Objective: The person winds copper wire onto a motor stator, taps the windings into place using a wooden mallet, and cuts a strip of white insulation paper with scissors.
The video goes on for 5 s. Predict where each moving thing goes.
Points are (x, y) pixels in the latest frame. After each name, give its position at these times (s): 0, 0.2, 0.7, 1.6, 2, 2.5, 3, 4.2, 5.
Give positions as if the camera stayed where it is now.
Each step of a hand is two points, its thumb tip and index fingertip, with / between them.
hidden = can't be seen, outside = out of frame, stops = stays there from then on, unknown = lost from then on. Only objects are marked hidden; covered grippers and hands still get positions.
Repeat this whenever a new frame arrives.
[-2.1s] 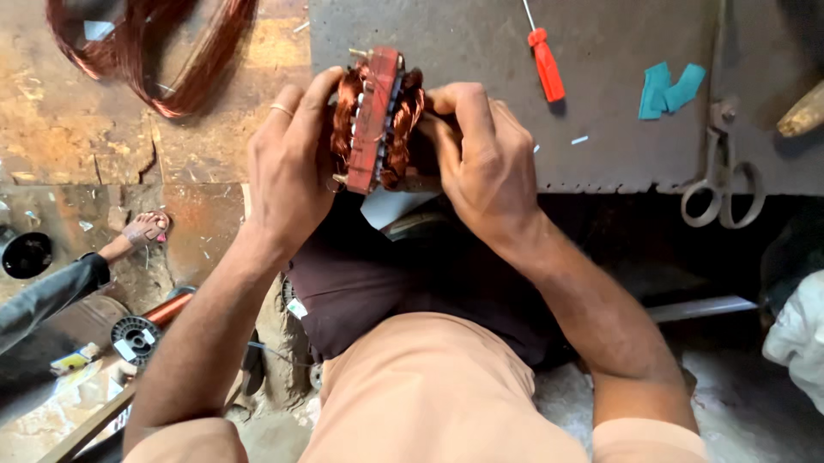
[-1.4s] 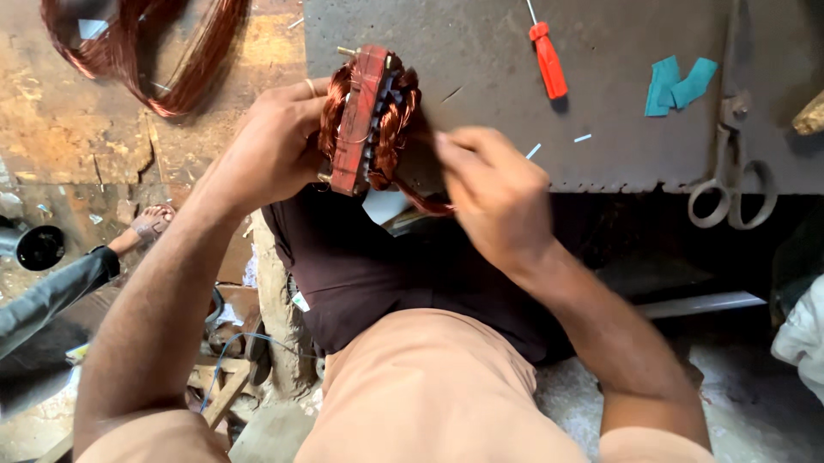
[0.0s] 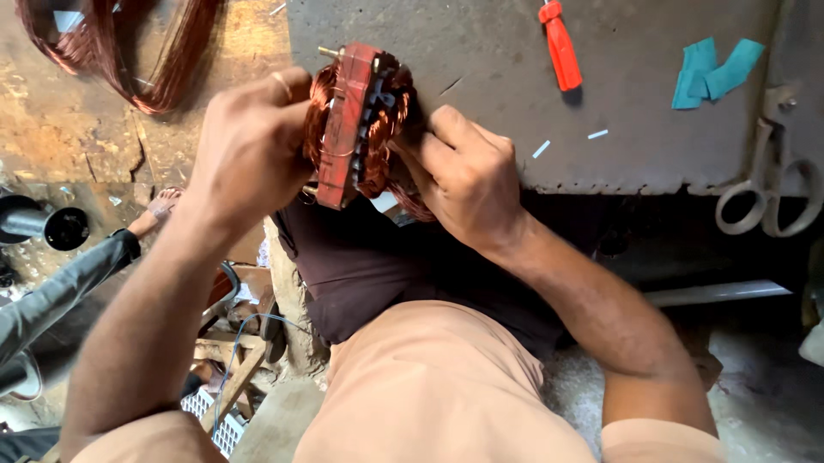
red motor stator with copper windings: (350, 125) (353, 129) (344, 127) (352, 127) (352, 119) (325, 123) (326, 120) (327, 156) (351, 146)
left hand: (323, 137)/(339, 120) (335, 133)/(348, 104) (328, 114)/(342, 97) (328, 121)/(359, 76) (353, 117)/(372, 80) (345, 98)/(350, 67) (330, 92)/(322, 40) (356, 116)/(370, 79) (344, 114)/(339, 56)
right hand: (397, 145)/(412, 142) (396, 150)/(405, 140) (404, 146)/(402, 133) (477, 164)/(462, 149) (459, 174)/(401, 136) (400, 108)/(329, 40) (468, 170)/(467, 120) (481, 143)/(452, 144) (398, 176)/(400, 167)

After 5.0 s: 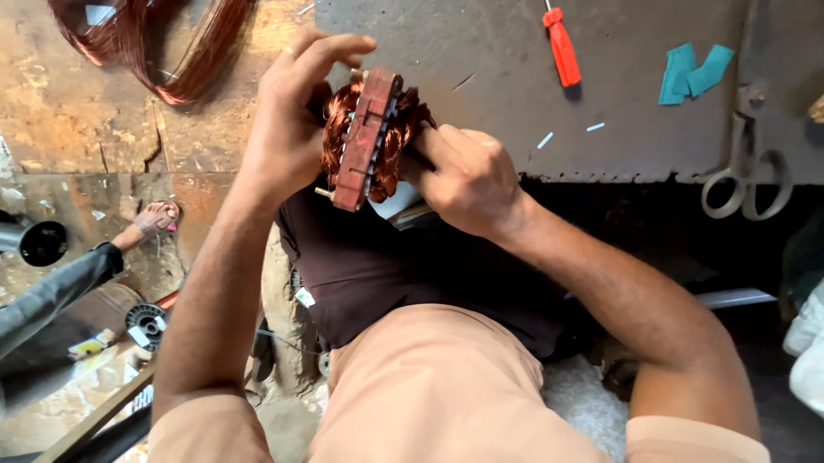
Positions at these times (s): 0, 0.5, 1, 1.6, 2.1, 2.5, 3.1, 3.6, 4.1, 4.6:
red motor stator with copper windings: (368, 139) (361, 138) (357, 132) (357, 132) (357, 133) (351, 128) (360, 131) (358, 129) (345, 129) (360, 135)
left hand: (361, 110)/(360, 56) (353, 127)/(362, 69) (380, 143)/(384, 128) (368, 132)/(366, 118) (360, 129)/(359, 119) (358, 123)/(357, 116) (354, 121)/(356, 110) (347, 128)/(344, 104) (346, 137)/(346, 100) (349, 130)/(356, 117)
right hand: (412, 168)/(413, 159) (424, 160)/(432, 162) (404, 156)/(406, 143) (416, 148)/(416, 142) (423, 155)/(430, 148) (408, 136)/(407, 118) (404, 142)/(406, 128) (403, 146)/(408, 131) (394, 145)/(402, 127) (413, 149)/(418, 122)

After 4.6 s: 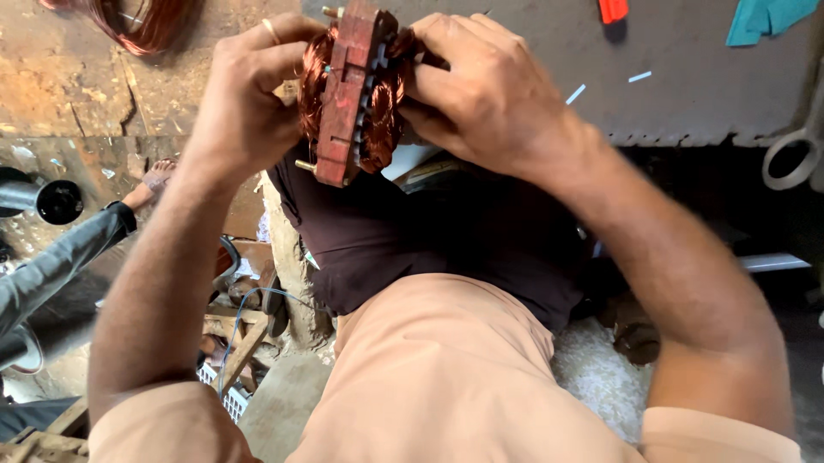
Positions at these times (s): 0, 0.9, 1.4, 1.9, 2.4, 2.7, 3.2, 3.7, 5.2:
red motor stator with copper windings: (349, 94) (345, 109) (350, 115) (363, 112) (363, 112) (363, 112) (377, 94) (378, 88) (365, 91)
small teal insulation paper piece: (744, 27) (744, 27) (640, 69) (468, 225) (442, 236) (420, 230) hidden hidden hidden
left hand: (337, 88)/(342, 72) (354, 85)/(383, 7) (332, 87)/outside (459, 232)/(457, 185) (432, 249)/(439, 218) (389, 251)/(380, 238) (330, 65)/(324, 27) (382, 61)/(378, 33) (374, 68)/(368, 25)
right hand: (410, 111)/(415, 79) (616, 83)/(598, 51) (592, 122)/(643, 72) (493, 224)/(497, 205) (451, 247)/(459, 220) (439, 235)/(447, 216) (421, 126)/(433, 125) (426, 106)/(434, 112) (427, 102)/(448, 118)

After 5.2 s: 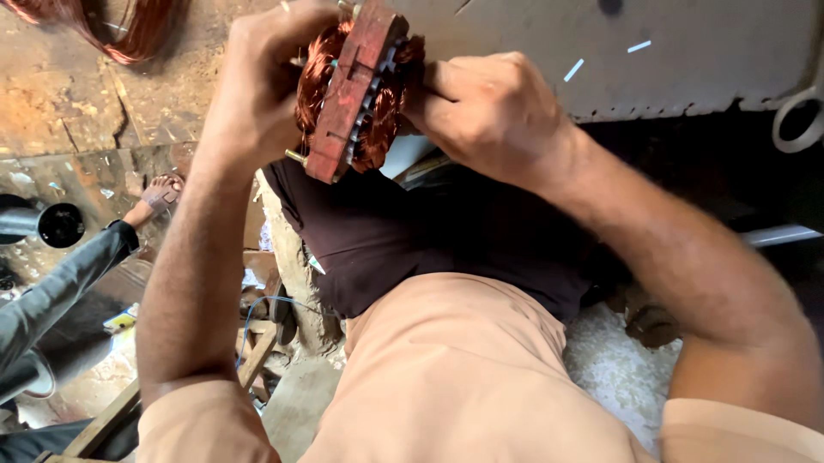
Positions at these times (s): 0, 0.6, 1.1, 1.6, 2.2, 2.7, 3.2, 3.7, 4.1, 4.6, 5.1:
red motor stator with copper windings: (354, 90) (349, 86) (341, 81) (351, 84) (345, 97) (349, 92) (346, 85) (357, 103) (370, 101) (366, 103) (357, 97)
left hand: (361, 67)/(352, 24) (346, 67)/(345, 22) (351, 78)/(346, 19) (361, 71)/(364, 10) (364, 87)/(338, 9) (333, 55)/(347, 20) (330, 41)/(333, 4) (353, 59)/(372, 32) (339, 91)/(366, 10) (337, 76)/(359, 11) (342, 60)/outside
right hand: (417, 97)/(439, 111) (420, 113)/(419, 108) (424, 106)/(412, 99) (436, 121)/(444, 118) (453, 89)/(456, 75) (388, 66)/(408, 45) (399, 59)/(404, 31) (426, 117)/(415, 105) (402, 65)/(428, 9) (391, 73)/(404, 8) (395, 61)/(400, 5)

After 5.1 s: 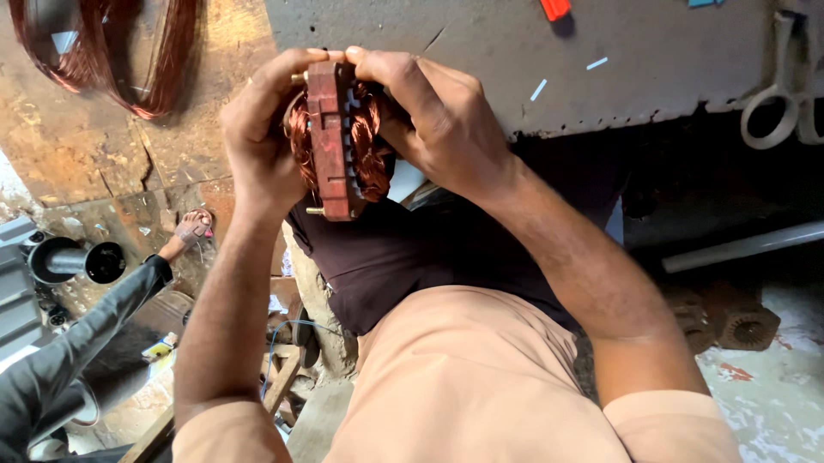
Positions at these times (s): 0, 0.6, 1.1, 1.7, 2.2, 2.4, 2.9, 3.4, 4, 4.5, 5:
red motor stator with copper windings: (335, 139) (349, 124) (347, 116) (360, 122) (355, 137) (354, 138) (358, 140) (356, 135) (350, 139) (359, 136) (366, 136)
left hand: (327, 103)/(317, 52) (320, 116)/(296, 13) (345, 132)/outside (324, 92)/(337, 100) (347, 119)/(345, 144) (348, 118)/(345, 139) (355, 123)/(348, 143) (351, 126)/(346, 141) (330, 139)/(350, 115) (342, 127)/(348, 121) (351, 131)/(351, 128)
right hand: (373, 102)/(365, 58) (360, 202)/(382, 183) (389, 145)/(395, 27) (391, 141)/(420, 124) (389, 165)/(408, 158) (390, 182)/(401, 169) (393, 158)/(406, 153) (409, 199)/(410, 182) (395, 159)/(406, 150) (394, 161)/(411, 147) (401, 161)/(414, 145)

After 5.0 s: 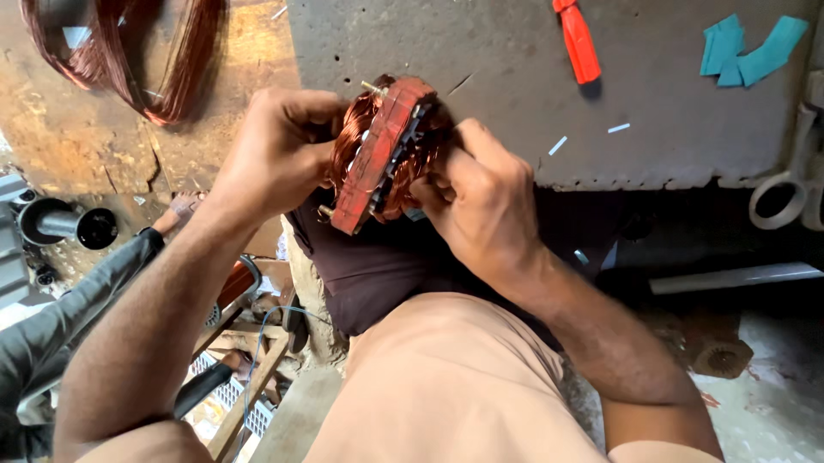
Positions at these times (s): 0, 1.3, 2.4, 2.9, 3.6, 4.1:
left hand: (367, 145)/(367, 142) (368, 130)/(373, 103) (357, 147)/(360, 162) (358, 160)/(354, 155) (350, 145)/(365, 139) (346, 141)/(357, 107)
right hand: (418, 185)/(435, 172) (419, 202)/(410, 188) (409, 207)/(432, 182) (410, 175)/(438, 170) (407, 186)/(417, 173) (417, 180)/(419, 167)

